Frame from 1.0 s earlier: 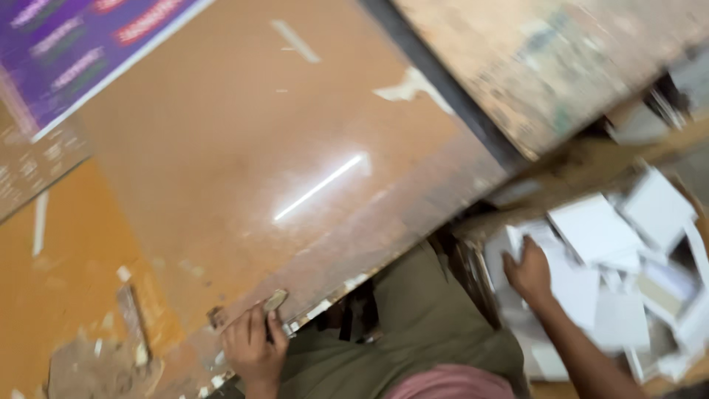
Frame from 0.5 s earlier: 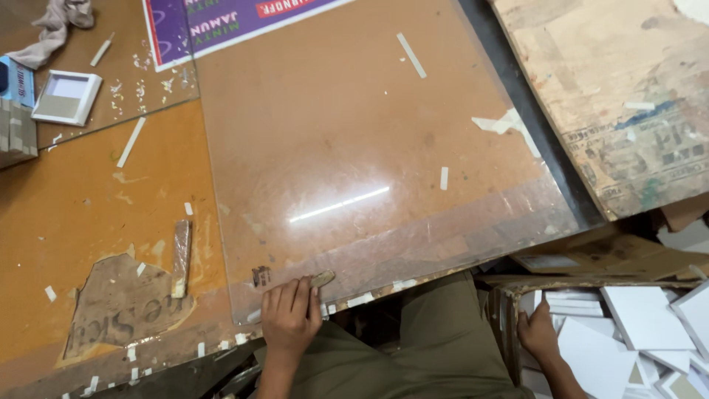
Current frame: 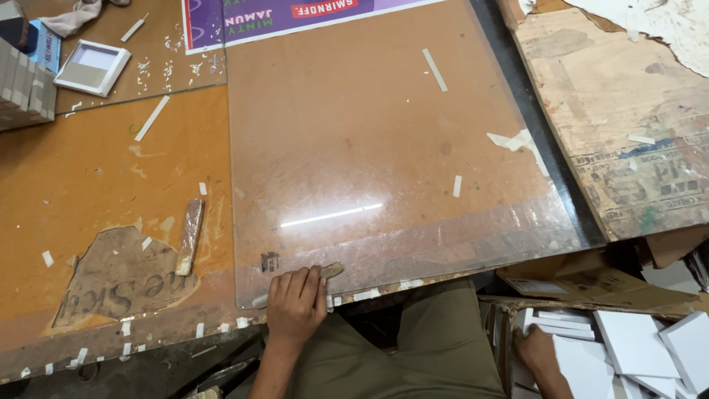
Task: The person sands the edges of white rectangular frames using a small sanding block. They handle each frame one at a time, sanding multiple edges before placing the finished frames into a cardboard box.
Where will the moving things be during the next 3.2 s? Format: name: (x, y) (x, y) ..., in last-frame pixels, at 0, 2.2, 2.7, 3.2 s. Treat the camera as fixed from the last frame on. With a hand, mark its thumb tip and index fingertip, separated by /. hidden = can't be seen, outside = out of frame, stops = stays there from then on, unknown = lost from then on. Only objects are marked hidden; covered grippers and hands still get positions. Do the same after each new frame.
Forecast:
white rectangular frame: (523, 321) (570, 305) (591, 293) (536, 309)
right hand: (512, 322)/(527, 318) (561, 303)/(577, 302) (585, 286)/(598, 286) (528, 316)/(537, 307)

